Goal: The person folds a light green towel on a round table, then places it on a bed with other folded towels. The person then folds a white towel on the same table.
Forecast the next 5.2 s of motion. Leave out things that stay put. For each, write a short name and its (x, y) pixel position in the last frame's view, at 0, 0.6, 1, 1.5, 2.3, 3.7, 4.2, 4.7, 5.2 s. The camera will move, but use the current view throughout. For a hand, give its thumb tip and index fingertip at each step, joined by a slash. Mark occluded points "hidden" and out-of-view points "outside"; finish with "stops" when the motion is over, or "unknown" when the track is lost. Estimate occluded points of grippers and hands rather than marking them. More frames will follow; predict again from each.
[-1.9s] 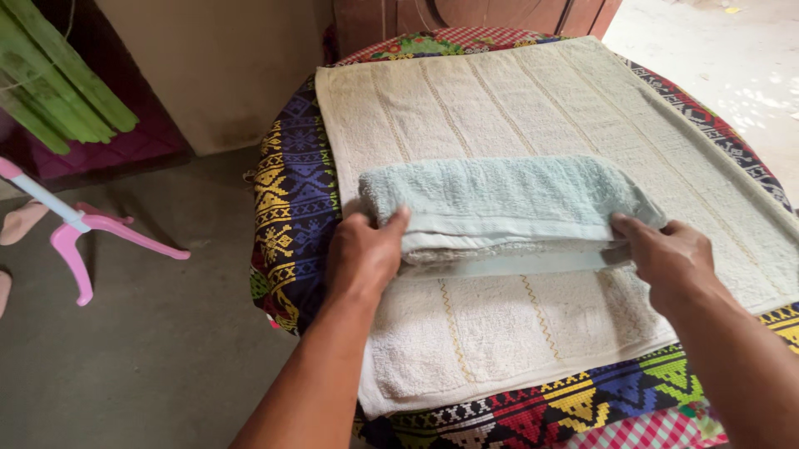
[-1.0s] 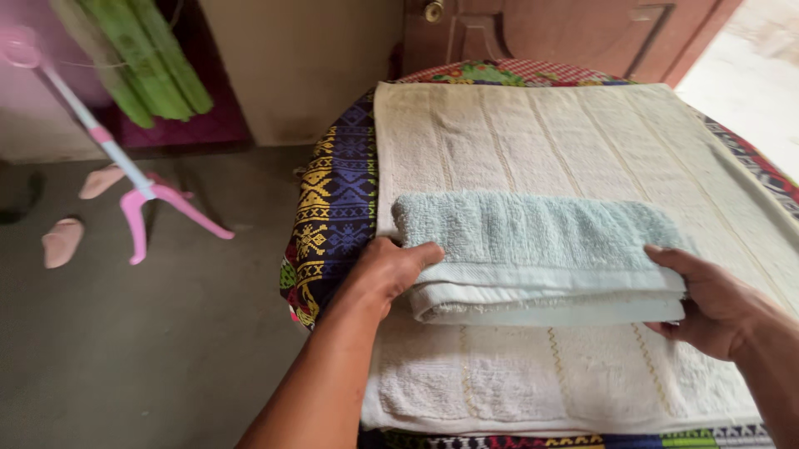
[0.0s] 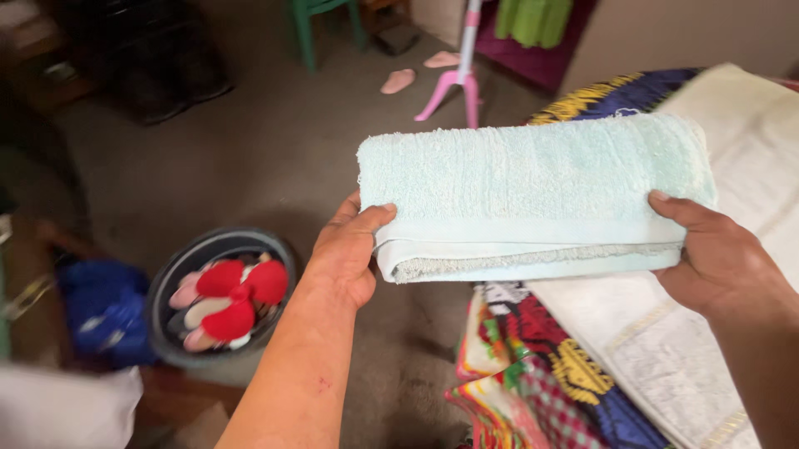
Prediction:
light green towel: (534, 197) (353, 237) (218, 244) (19, 297) outside outside outside outside outside
left hand: (391, 207)/(387, 188) (213, 300)/(203, 272) (108, 362)/(94, 338) outside outside outside outside outside outside
right hand: (658, 196)/(635, 187) (465, 177)/(454, 170) (333, 156)/(326, 153) (135, 175)/(126, 181) outside outside outside outside outside

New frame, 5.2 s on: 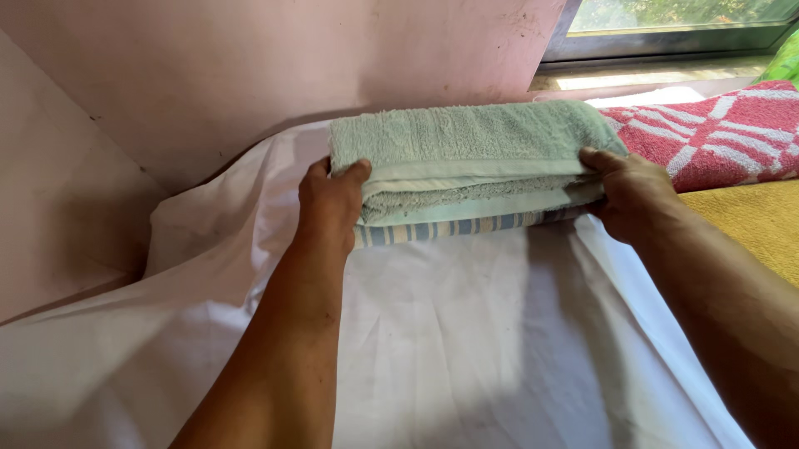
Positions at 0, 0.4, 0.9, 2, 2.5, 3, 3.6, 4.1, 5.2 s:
light green towel: (474, 162) (475, 164) (474, 163) (388, 195) (388, 195) (388, 195) (388, 195) (388, 195) hidden
left hand: (366, 161)/(347, 156) (373, 168)/(355, 171) (364, 171)/(350, 173) (298, 209)/(315, 206) (263, 406)/(328, 358) outside outside outside unknown
right hand: (587, 147)/(584, 157) (586, 157)/(587, 167) (588, 161)/(602, 168) (665, 210)/(614, 216) (738, 335)/(625, 314) outside/(697, 411) outside unknown

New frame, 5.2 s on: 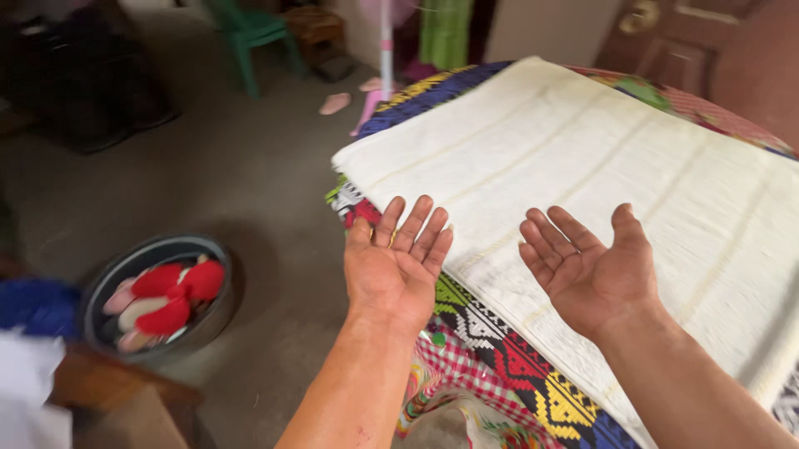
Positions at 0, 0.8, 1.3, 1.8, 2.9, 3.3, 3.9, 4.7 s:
white towel with beige stripes: (581, 193) (581, 193) (581, 193) (590, 214) (574, 221) (548, 212) (574, 205) (558, 197)
left hand: (359, 218)/(402, 198) (655, 308)/(646, 292) (655, 372)/(656, 333) (734, 379)/(716, 360) (664, 302)/(646, 305) (638, 309)/(600, 289) (554, 297)/(532, 286) (599, 269)/(574, 273)
right hand: (630, 209)/(551, 213) outside outside (783, 426)/(797, 415) (732, 396)/(717, 384) (687, 319)/(680, 309) (642, 296)/(638, 281) (681, 292)/(669, 281)

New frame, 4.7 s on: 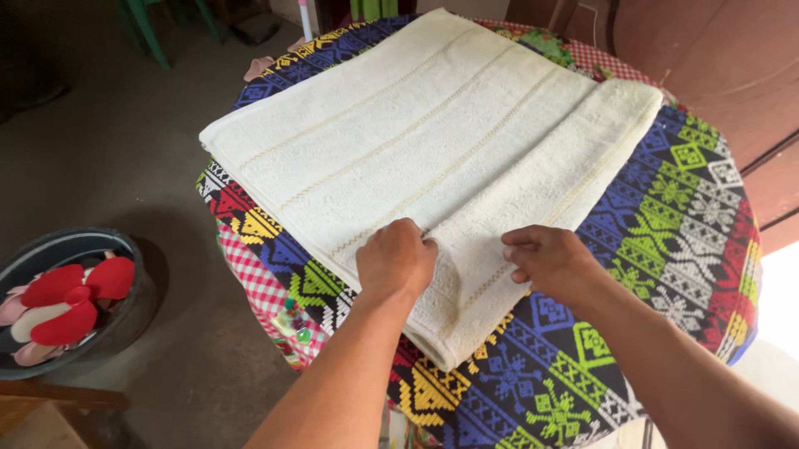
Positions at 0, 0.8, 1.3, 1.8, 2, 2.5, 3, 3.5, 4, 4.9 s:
white towel with beige stripes: (431, 168) (444, 161) (432, 161) (436, 149) (443, 152) (424, 158) (405, 174) (429, 146) (436, 167) (417, 161)
left hand: (433, 240)/(415, 246) (454, 213)/(448, 215) (414, 198)/(411, 203) (386, 229)/(367, 233) (364, 240)/(349, 236) (327, 246)/(317, 247) (322, 257)/(322, 248) (359, 225)/(361, 233) (324, 153)/(333, 148) (359, 128)/(374, 117)
right hand: (511, 254)/(507, 244) (555, 153)/(548, 130) (525, 120)/(525, 113) (497, 171)/(493, 138) (475, 211)/(467, 180) (389, 243)/(394, 212) (385, 242)/(398, 218) (380, 196)/(424, 189) (416, 195)/(439, 200) (425, 178)/(437, 183)

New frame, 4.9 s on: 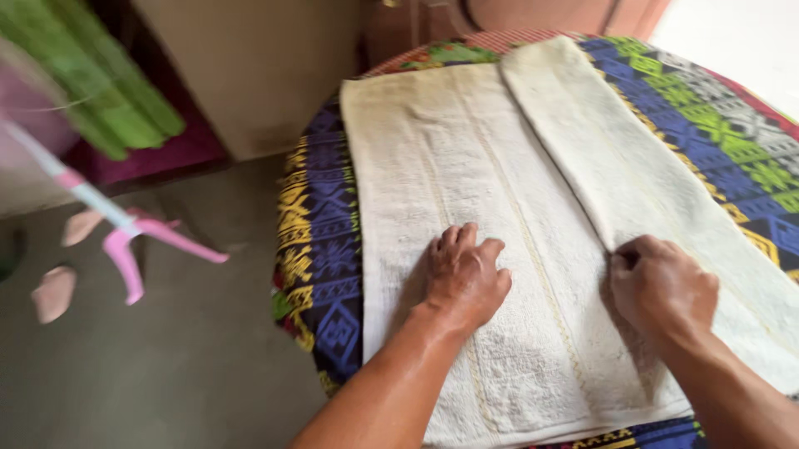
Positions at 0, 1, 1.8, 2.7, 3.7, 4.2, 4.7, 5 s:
white towel with beige stripes: (543, 243) (525, 218) (529, 206) (514, 227) (516, 197) (500, 181) (497, 178) (503, 207)
left hand: (507, 272)/(497, 244) (585, 221)/(578, 237) (603, 216)/(596, 226) (535, 199)/(539, 216) (543, 89)/(545, 107) (487, 80)/(490, 91) (482, 98)/(485, 119) (509, 147)/(509, 171)
right hand: (613, 257)/(618, 252) (746, 395)/(730, 390) (738, 435)/(718, 435) (508, 281)/(511, 290) (543, 167)/(540, 171) (529, 165)/(523, 172) (519, 179)/(512, 188) (576, 280)/(562, 276)

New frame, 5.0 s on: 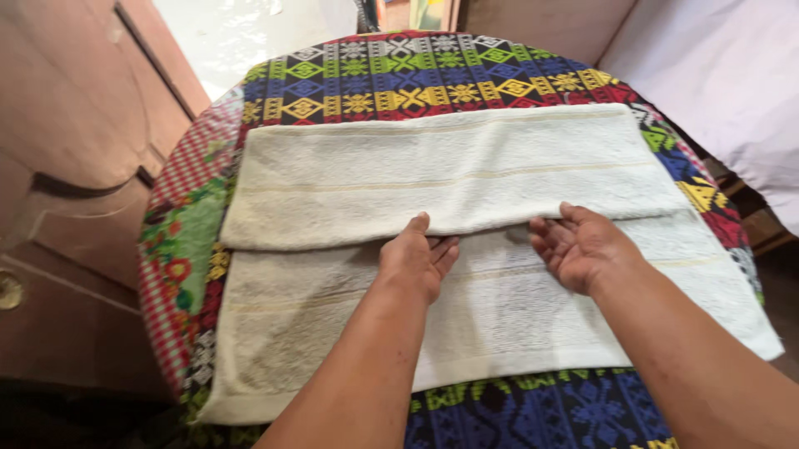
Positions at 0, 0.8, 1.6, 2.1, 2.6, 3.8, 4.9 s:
white towel with beige stripes: (468, 243) (459, 246) (483, 252) (476, 236) (449, 245) (461, 258) (500, 255)
left hand: (423, 214)/(431, 225) (496, 239)/(500, 243) (419, 241)/(424, 245) (287, 228)/(299, 228) (254, 301)/(269, 298) (513, 271)/(517, 274) (347, 289)/(360, 284)
right hand: (565, 205)/(549, 216) (707, 231)/(696, 235) (568, 262)/(559, 263) (439, 232)/(431, 245) (445, 283)/(443, 294) (704, 239)/(695, 248) (507, 300)/(497, 306)

